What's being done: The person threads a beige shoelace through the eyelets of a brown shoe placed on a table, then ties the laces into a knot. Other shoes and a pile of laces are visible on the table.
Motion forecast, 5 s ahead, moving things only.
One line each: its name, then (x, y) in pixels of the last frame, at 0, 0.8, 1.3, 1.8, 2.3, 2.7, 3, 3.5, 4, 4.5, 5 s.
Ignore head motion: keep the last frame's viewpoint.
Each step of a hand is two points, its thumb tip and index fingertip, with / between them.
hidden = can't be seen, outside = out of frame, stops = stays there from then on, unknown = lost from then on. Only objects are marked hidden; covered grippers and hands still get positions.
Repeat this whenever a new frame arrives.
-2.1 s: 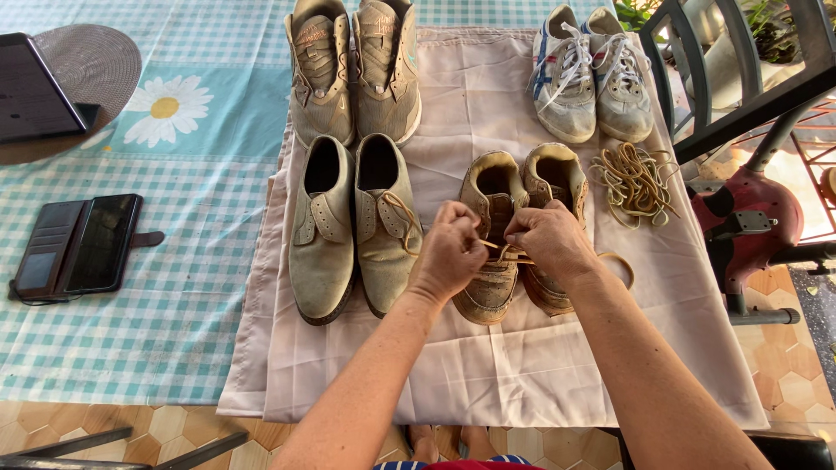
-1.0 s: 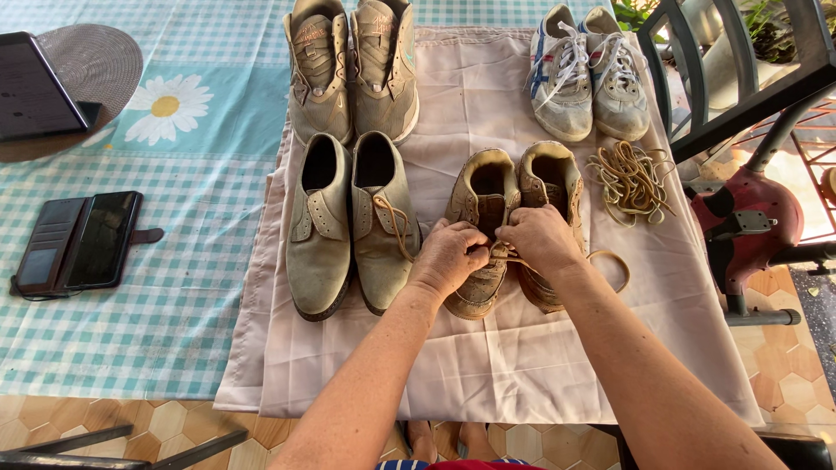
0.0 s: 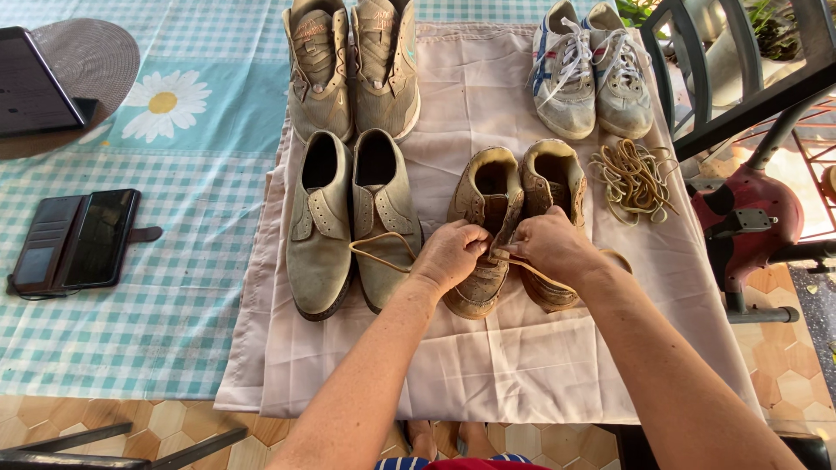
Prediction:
right hand: (506, 253)/(519, 251) (509, 258)/(515, 251) (505, 233)/(515, 245) (500, 233)/(513, 245) (508, 232)/(514, 242) (500, 227)/(507, 237) (510, 243)/(518, 248) (504, 249)/(512, 249) (500, 241)/(511, 248) (506, 236)/(510, 250) (510, 231)/(516, 241)

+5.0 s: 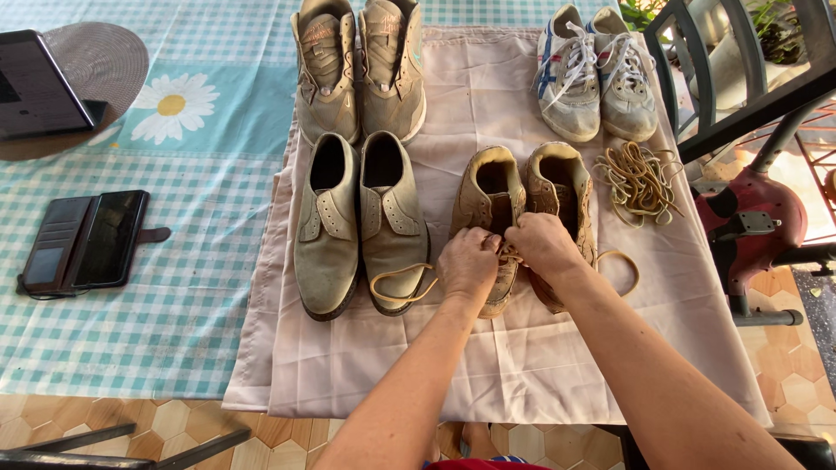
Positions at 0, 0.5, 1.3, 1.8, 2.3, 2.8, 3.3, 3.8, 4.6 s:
right hand: (514, 232)/(519, 243) (507, 232)/(510, 247) (505, 236)/(511, 245) (509, 234)/(518, 248) (510, 250)/(515, 252) (508, 249)/(515, 245) (513, 251)/(516, 250) (501, 231)/(518, 249) (509, 229)/(512, 242)

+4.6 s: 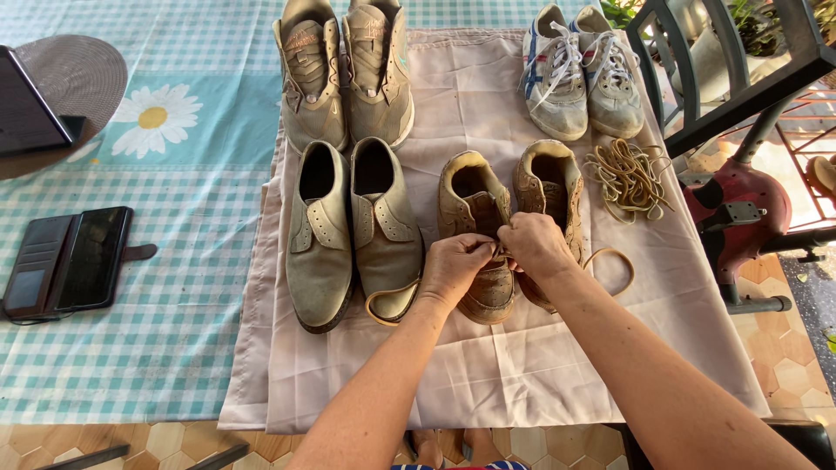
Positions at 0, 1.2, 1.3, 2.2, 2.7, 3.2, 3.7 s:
beige shoelace: (502, 256) (497, 264) (496, 264) (491, 258) (493, 264) (483, 271) (462, 273)
right hand: (504, 231)/(507, 244) (506, 246)/(508, 245) (510, 249)/(506, 247) (494, 235)/(505, 247) (500, 233)/(509, 240) (488, 261)/(505, 261) (492, 256)/(498, 250)

